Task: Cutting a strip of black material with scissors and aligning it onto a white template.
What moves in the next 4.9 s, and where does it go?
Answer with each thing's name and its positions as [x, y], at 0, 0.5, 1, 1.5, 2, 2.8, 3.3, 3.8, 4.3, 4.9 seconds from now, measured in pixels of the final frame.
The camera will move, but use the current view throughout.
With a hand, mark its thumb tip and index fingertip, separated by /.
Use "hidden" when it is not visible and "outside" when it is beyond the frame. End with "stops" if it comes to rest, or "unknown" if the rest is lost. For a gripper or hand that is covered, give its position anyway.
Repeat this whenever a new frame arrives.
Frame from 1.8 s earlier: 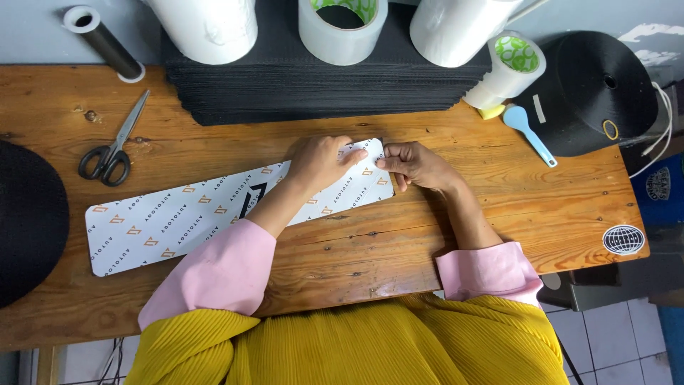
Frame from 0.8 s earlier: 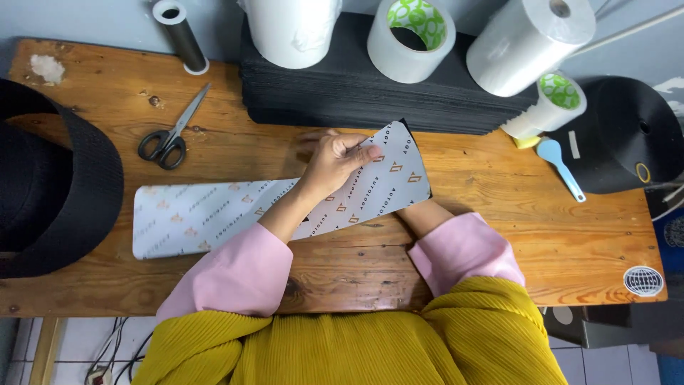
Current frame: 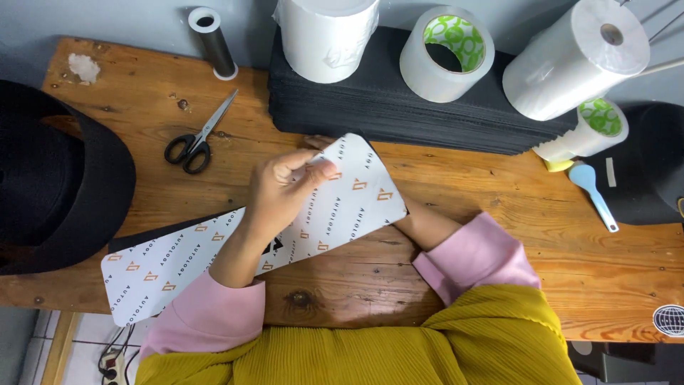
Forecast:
white printed template with black strip backing: [262, 237] [278, 259] [289, 238] [294, 233] [294, 233] [294, 233] [296, 232] [298, 232] [299, 235] [298, 215]
black-handled scissors: [200, 138] [200, 138] [200, 138] [200, 138] [202, 137] [435, 179] [480, 185] [501, 198] [496, 200] [496, 200]
left hand: [338, 164]/[334, 174] [400, 243]/[371, 245] [411, 234]/[400, 226] [394, 220]/[388, 213] [209, 155]/[176, 140] [424, 206]/[426, 167] [400, 227]/[399, 198] [396, 226]/[397, 203] [398, 225]/[399, 203] [399, 199]/[390, 189]
right hand: [322, 164]/[313, 146] [324, 167]/[311, 153] [365, 163]/[349, 156] [375, 179]/[365, 168] [402, 171]/[390, 161] [432, 187]/[417, 179] [498, 190]/[489, 200] [509, 184]/[508, 175] [436, 218]/[437, 218] [441, 208]/[440, 206]

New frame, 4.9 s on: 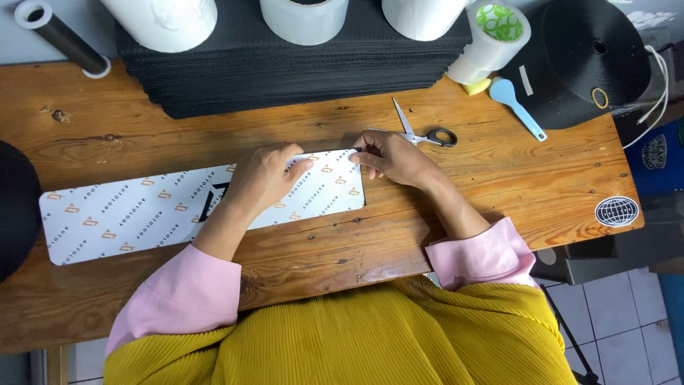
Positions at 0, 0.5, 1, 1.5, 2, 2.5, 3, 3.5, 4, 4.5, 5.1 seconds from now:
white printed template with black strip backing: [205, 203] [202, 197] [204, 196] [207, 198] [207, 198] [213, 195] stops
left hand: [307, 161]/[300, 153] [309, 155]/[299, 148] [310, 155]/[299, 147] [310, 154]/[300, 147] [310, 153]/[301, 147] [340, 144]/[329, 137] [340, 140]/[327, 139] [340, 138]/[326, 139] [340, 140]/[325, 136] [336, 137]/[324, 132] [330, 131]/[333, 123]
right hand: [353, 159]/[355, 158] [355, 170]/[356, 170] [359, 179]/[359, 182] [352, 164]/[358, 173] [350, 160]/[359, 171] [355, 156]/[363, 166] [364, 188]/[371, 194] [364, 185]/[369, 191] [363, 158]/[363, 175] [352, 163]/[363, 173] [353, 163]/[361, 171]

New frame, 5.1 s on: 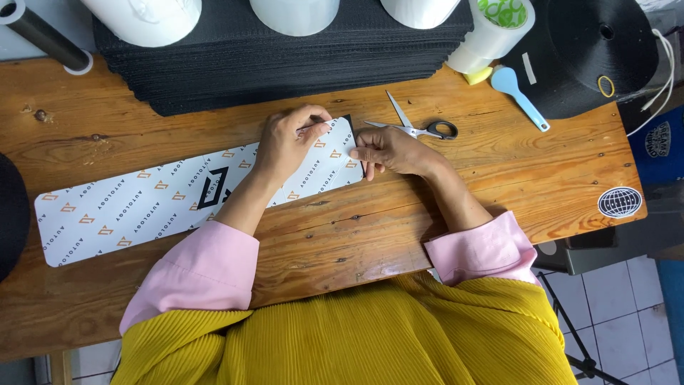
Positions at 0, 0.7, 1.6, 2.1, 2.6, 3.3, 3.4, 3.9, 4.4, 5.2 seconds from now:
left hand: [326, 126]/[329, 117] [326, 117]/[327, 107] [329, 125]/[309, 133] [325, 122]/[306, 131] [321, 119]/[301, 123] stops
right hand: [351, 158]/[359, 166] [350, 155]/[359, 164] [356, 164]/[366, 173] [355, 160]/[365, 171] [358, 158]/[361, 167] [355, 165]/[356, 163] [352, 174]/[353, 158] [352, 170]/[353, 158] [353, 168]/[354, 158] [352, 164]/[354, 158]

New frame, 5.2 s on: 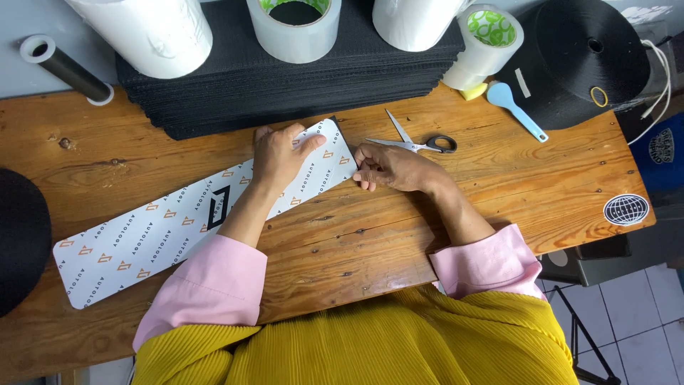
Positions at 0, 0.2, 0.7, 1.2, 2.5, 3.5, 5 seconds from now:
left hand: [322, 138]/[304, 145] [322, 135]/[304, 142] [321, 135]/[303, 142] [321, 135]/[302, 140] [329, 141]/[309, 148] [328, 134]/[328, 137] [327, 132]/[330, 127]
right hand: [355, 179]/[357, 173] [357, 184]/[358, 174] [355, 180]/[357, 172] [356, 175]/[357, 173] [354, 162]/[358, 173] stops

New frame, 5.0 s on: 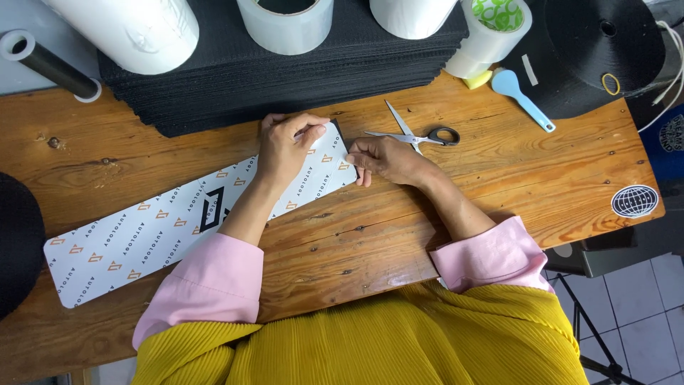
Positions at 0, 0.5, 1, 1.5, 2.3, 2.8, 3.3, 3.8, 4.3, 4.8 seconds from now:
left hand: [323, 126]/[326, 121] [322, 125]/[323, 119] [321, 125]/[321, 115] [314, 125]/[316, 127] [319, 127]/[321, 129] [321, 128]/[325, 129] [322, 129]/[329, 123] [322, 125]/[328, 117] [327, 129]/[312, 138] [320, 124]/[304, 136]
right hand: [350, 161]/[352, 171] [352, 154]/[353, 170] [349, 162]/[352, 171] [350, 166]/[351, 173] [340, 155]/[352, 166] [338, 157]/[353, 168] [338, 157]/[355, 166] [339, 156]/[354, 164] [339, 150]/[356, 165] [337, 163]/[345, 171]

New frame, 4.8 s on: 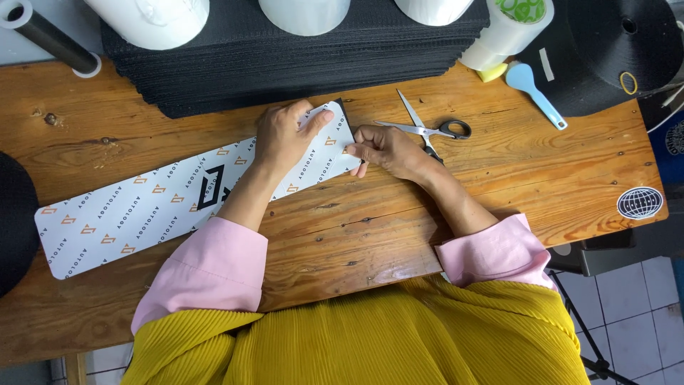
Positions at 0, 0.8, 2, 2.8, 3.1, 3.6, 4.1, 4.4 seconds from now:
right hand: [346, 153]/[354, 161] [347, 156]/[349, 160] [362, 126]/[351, 138] [348, 130]/[339, 122] [358, 124]/[351, 115] [369, 124]/[367, 123] [350, 135]/[349, 142] [349, 147]/[351, 150]

